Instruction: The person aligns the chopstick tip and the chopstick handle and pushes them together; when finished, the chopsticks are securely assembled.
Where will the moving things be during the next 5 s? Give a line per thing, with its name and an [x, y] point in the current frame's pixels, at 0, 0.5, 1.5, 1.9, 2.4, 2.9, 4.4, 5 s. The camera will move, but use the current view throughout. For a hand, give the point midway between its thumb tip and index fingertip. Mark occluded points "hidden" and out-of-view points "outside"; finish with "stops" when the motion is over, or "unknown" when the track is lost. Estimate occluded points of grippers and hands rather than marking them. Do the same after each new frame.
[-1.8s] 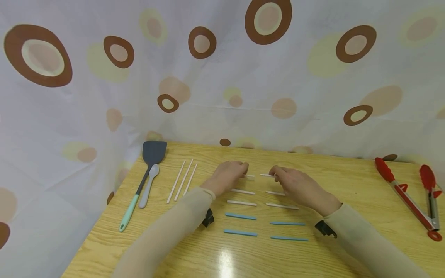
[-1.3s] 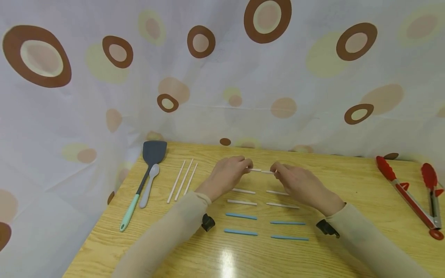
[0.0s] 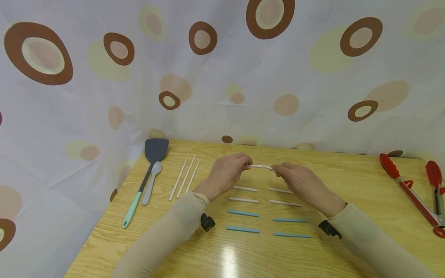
white chopstick handle: [251, 165] [252, 168] [252, 170] [252, 170] [253, 172] [257, 176] [197, 193] [194, 195]
white chopstick tip: [270, 168] [270, 169] [268, 171] [268, 171] [267, 173] [263, 175] [207, 168] [203, 170]
left hand: [256, 165] [256, 166] [256, 168] [255, 169] [254, 172] [259, 176] [208, 176] [205, 178]
right hand: [278, 172] [280, 173] [279, 173] [279, 174] [279, 175] [275, 175] [280, 187] [281, 190]

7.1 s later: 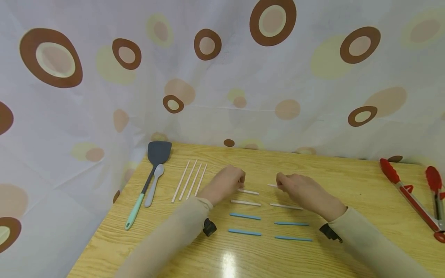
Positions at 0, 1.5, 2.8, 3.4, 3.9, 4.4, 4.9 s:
white chopstick handle: [245, 192] [248, 178] [253, 179] stops
white chopstick tip: [277, 186] [273, 180] [269, 181] stops
left hand: [248, 185] [251, 178] stops
right hand: [283, 187] [277, 181] stops

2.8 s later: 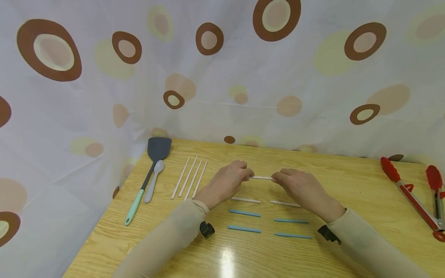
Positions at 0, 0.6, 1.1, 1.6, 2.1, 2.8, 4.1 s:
white chopstick handle: [253, 177] [255, 178] [256, 177] [255, 176] [256, 177] [259, 183] [214, 194]
white chopstick tip: [270, 178] [269, 179] [270, 178] [268, 177] [269, 178] [263, 183] [229, 167]
left hand: [254, 177] [254, 177] [255, 176] [253, 175] [253, 175] [261, 184] [229, 180]
right hand: [276, 180] [276, 181] [277, 179] [275, 178] [276, 178] [272, 182] [281, 194]

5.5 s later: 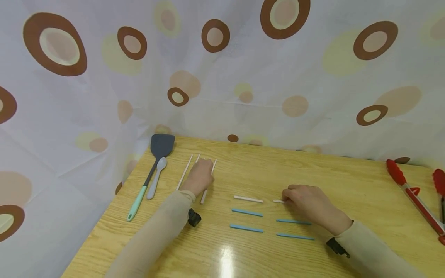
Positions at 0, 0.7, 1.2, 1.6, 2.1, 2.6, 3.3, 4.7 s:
white chopstick handle: [248, 199] [248, 199] [248, 199] [251, 199] [252, 190] [254, 179] [257, 179] [258, 180]
white chopstick tip: [282, 202] [283, 202] [282, 192] [278, 187] [279, 184] [278, 182] [275, 181] [270, 182]
left hand: [217, 173] [216, 173] [241, 185] [255, 196] [253, 187] [256, 179] stops
right hand: [287, 201] [288, 201] [286, 193] [284, 188] [285, 185] [281, 182] stops

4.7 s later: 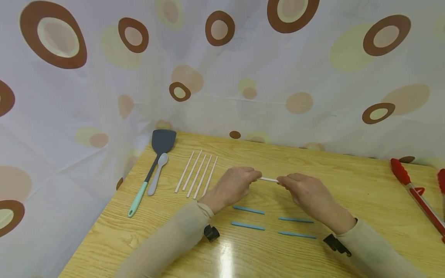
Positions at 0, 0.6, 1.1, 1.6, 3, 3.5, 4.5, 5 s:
white chopstick handle: [261, 178] [261, 178] [264, 181] [256, 180] [215, 193] [214, 193] [216, 186] [216, 186]
white chopstick tip: [275, 181] [274, 181] [273, 182] [268, 175] [222, 164] stops
blue chopstick tip: [296, 220] [296, 220] [296, 220] [296, 220] [296, 220] [292, 219] [290, 208] [288, 206]
left hand: [260, 177] [258, 176] [266, 181] [259, 181] [225, 172] [224, 173] [259, 204] [257, 206]
right hand: [284, 182] [283, 182] [285, 182] [279, 178] [293, 215] [296, 217] [293, 206] [293, 205]

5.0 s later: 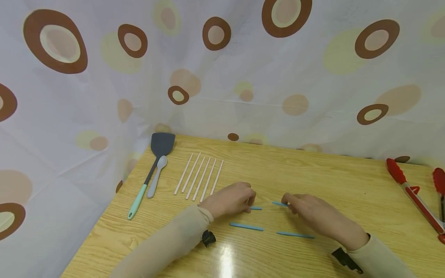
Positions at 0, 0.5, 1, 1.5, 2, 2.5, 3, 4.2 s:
blue chopstick handle: [252, 208] [253, 198] [257, 190] [260, 189] [263, 187] [264, 188] [267, 187] [267, 194]
blue chopstick tip: [284, 205] [283, 201] [281, 194] [280, 191] [279, 189] [278, 190] [277, 188] [272, 193]
left hand: [255, 207] [255, 196] [257, 187] [260, 186] [263, 186] [260, 185] [261, 185] [265, 193]
right hand: [290, 205] [289, 201] [288, 194] [287, 192] [289, 191] [287, 190] [286, 190] [282, 194]

